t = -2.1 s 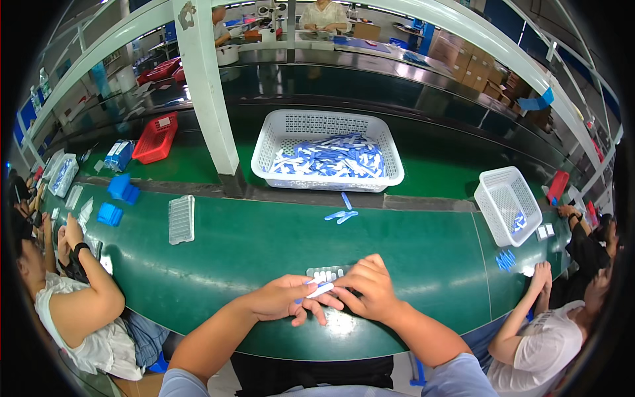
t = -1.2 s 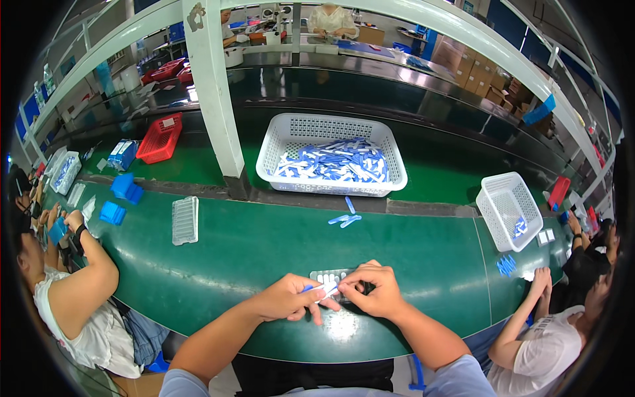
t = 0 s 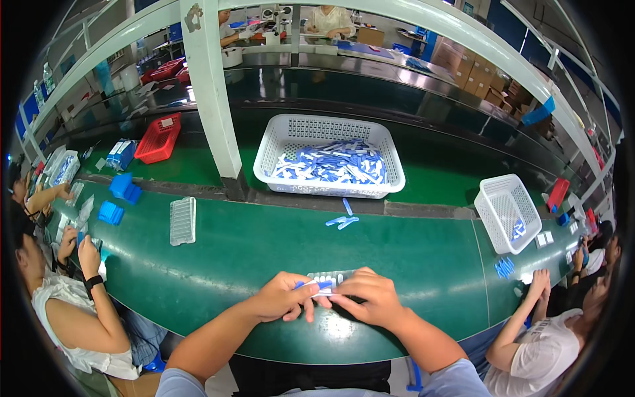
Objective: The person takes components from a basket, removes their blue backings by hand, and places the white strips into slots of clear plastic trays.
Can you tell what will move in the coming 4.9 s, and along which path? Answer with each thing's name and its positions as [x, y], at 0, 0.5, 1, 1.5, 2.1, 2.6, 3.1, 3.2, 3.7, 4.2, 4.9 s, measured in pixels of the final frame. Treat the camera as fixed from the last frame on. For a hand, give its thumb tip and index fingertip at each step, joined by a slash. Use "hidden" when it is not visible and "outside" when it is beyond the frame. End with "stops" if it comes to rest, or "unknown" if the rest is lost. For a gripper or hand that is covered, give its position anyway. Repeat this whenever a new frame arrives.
bunch of blue-backed white strips: [312, 286] [315, 290] [308, 288] [308, 283] [301, 277] [298, 272] [303, 273] [308, 277] [302, 275] [311, 282] [297, 266]
white strip with blue backing: hidden hidden hidden [326, 287] [327, 284] [356, 264] [350, 294] hidden hidden hidden hidden
left hand: [319, 289]/[330, 297] [321, 291]/[328, 302] [320, 291]/[326, 297] [321, 287]/[326, 287] [313, 278]/[318, 277] [309, 276]/[314, 272] [310, 276]/[317, 273] [312, 279]/[319, 276] [311, 280]/[315, 280] [316, 289]/[323, 287] [304, 275]/[303, 278]
right hand: [337, 297]/[340, 292] [334, 298]/[338, 292] [330, 297]/[330, 289] [333, 288]/[332, 282] [340, 284]/[341, 278] [364, 267]/[366, 266] [352, 299]/[354, 290] [346, 289]/[349, 280] [369, 276]/[369, 275] [343, 283]/[344, 270] [387, 248]/[385, 259]

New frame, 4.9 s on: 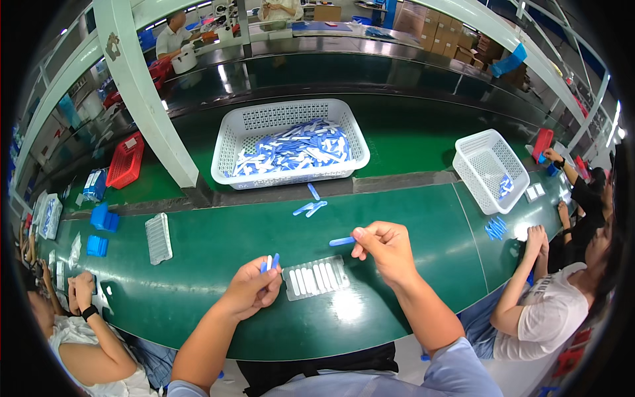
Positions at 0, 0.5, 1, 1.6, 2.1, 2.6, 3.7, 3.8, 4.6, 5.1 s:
clear plastic slotted tray: [316, 278] [315, 277] [313, 279] [316, 277] [305, 279] [238, 297] [158, 299] stops
clear plastic slotted tray: [159, 238] [159, 238] [159, 238] [159, 238] [159, 238] [159, 238] [164, 230] [184, 243] [286, 288] [278, 270]
clear plastic slotted tray: hidden hidden hidden hidden hidden hidden [160, 231] [181, 244] [336, 263] [327, 263]
bunch of blue-backed white strips: [270, 263] [298, 299] [302, 305] [302, 302] [271, 277] [231, 330] [233, 328] [232, 328] [268, 294] [257, 285]
white strip with blue backing: [342, 241] [332, 265] [328, 267] [168, 298] stops
left hand: [278, 271]/[279, 275] [309, 300]/[305, 291] [313, 301]/[312, 286] [314, 299]/[313, 281] [281, 277]/[274, 261] [239, 317]/[232, 314] [235, 314]/[228, 324] [235, 315]/[228, 324] [286, 309]/[277, 274] [277, 292]/[264, 259]
right hand: [358, 230]/[357, 242] [337, 264]/[331, 250] [333, 273]/[325, 251] [336, 279]/[326, 244] [331, 292]/[322, 259] [261, 311]/[254, 277] [183, 247]/[168, 198] [207, 256]/[187, 208] [356, 280]/[332, 259] [337, 285]/[324, 264]

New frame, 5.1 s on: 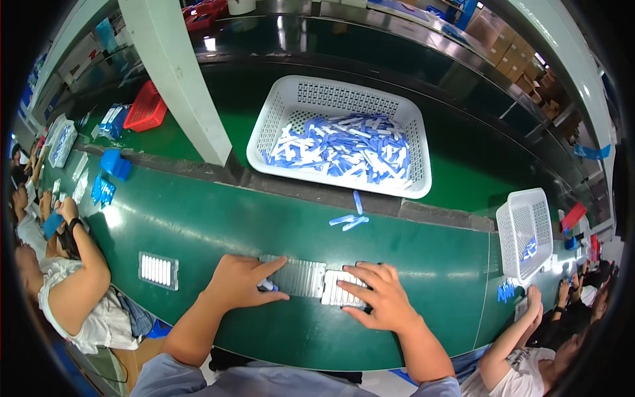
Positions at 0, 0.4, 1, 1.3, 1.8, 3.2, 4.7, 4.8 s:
clear plastic slotted tray: [295, 277] [295, 278] [299, 289] [296, 291] [286, 294] stops
bunch of blue-backed white strips: [268, 285] [270, 285] [281, 289] [280, 283] [273, 272] [246, 291] stops
left hand: [286, 296]/[282, 260] [290, 300]/[284, 260] [297, 307]/[283, 269] [297, 306]/[282, 269] [287, 290]/[278, 262] [250, 298]/[264, 287] [248, 293]/[258, 282] [248, 294]/[259, 282]
right hand: [349, 308]/[344, 284] [347, 302]/[344, 273] [348, 304]/[343, 276] [340, 303]/[342, 276] [340, 302]/[344, 274] [276, 284]/[272, 279] [323, 240]/[322, 231] [332, 243]/[332, 237]

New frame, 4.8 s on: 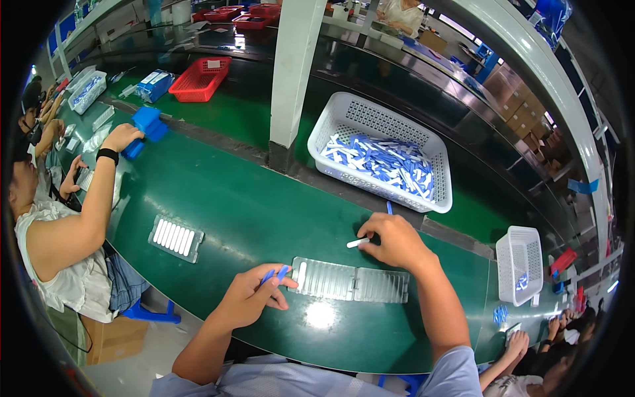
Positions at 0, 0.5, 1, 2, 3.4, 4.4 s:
bunch of blue-backed white strips: [275, 275] [277, 275] [278, 276] [276, 275] [261, 285] [269, 290]
white strip with blue backing: [357, 242] [348, 245] [312, 277] stops
left hand: [278, 278]/[288, 269] [280, 278]/[292, 271] [281, 278]/[292, 271] [281, 278]/[291, 270] [280, 285]/[292, 282] [283, 297]/[281, 252]
right hand: [365, 242]/[367, 237] [356, 246]/[357, 247] [321, 280]/[324, 278] [310, 273]/[310, 227] [324, 245]/[322, 246] [283, 280]/[284, 279]

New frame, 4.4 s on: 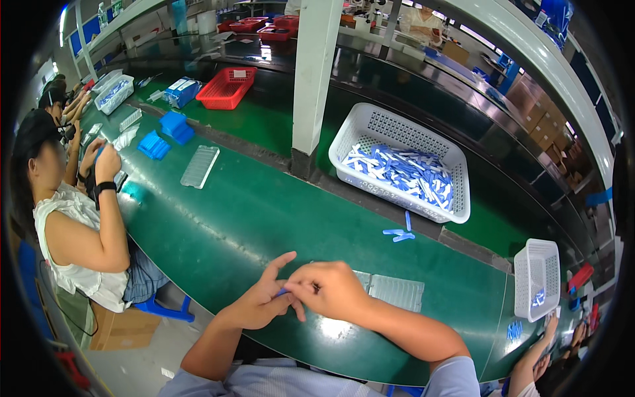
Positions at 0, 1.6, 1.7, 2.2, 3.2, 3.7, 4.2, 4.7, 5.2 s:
left hand: [294, 299]/[296, 256] outside outside [322, 311]/[332, 294] [396, 189]/[409, 149] [390, 177]/[406, 160] [355, 169]/[378, 140] [364, 191]/[374, 160] [368, 175]/[373, 158]
right hand: [295, 282]/[296, 282] [388, 242]/[397, 228] [444, 212]/[450, 208] [495, 217]/[501, 220] [443, 219]/[480, 199] [444, 218]/[478, 200] [453, 218]/[480, 201] unknown

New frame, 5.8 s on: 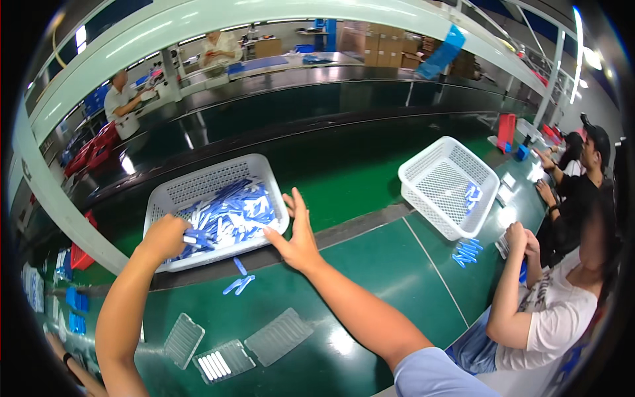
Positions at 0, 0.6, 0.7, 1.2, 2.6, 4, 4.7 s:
bunch of blue-backed white strips: [193, 238] [174, 229] [178, 226] [227, 346] [208, 386] outside outside
left hand: [189, 247]/[190, 230] [183, 235]/[173, 230] [189, 233]/[183, 236] [250, 348]/[253, 337] [235, 387]/[239, 381] outside outside
right hand: [265, 232]/[298, 190] [274, 225]/[303, 187] [281, 224]/[305, 188] [212, 337]/[197, 322] outside/[183, 381] outside outside

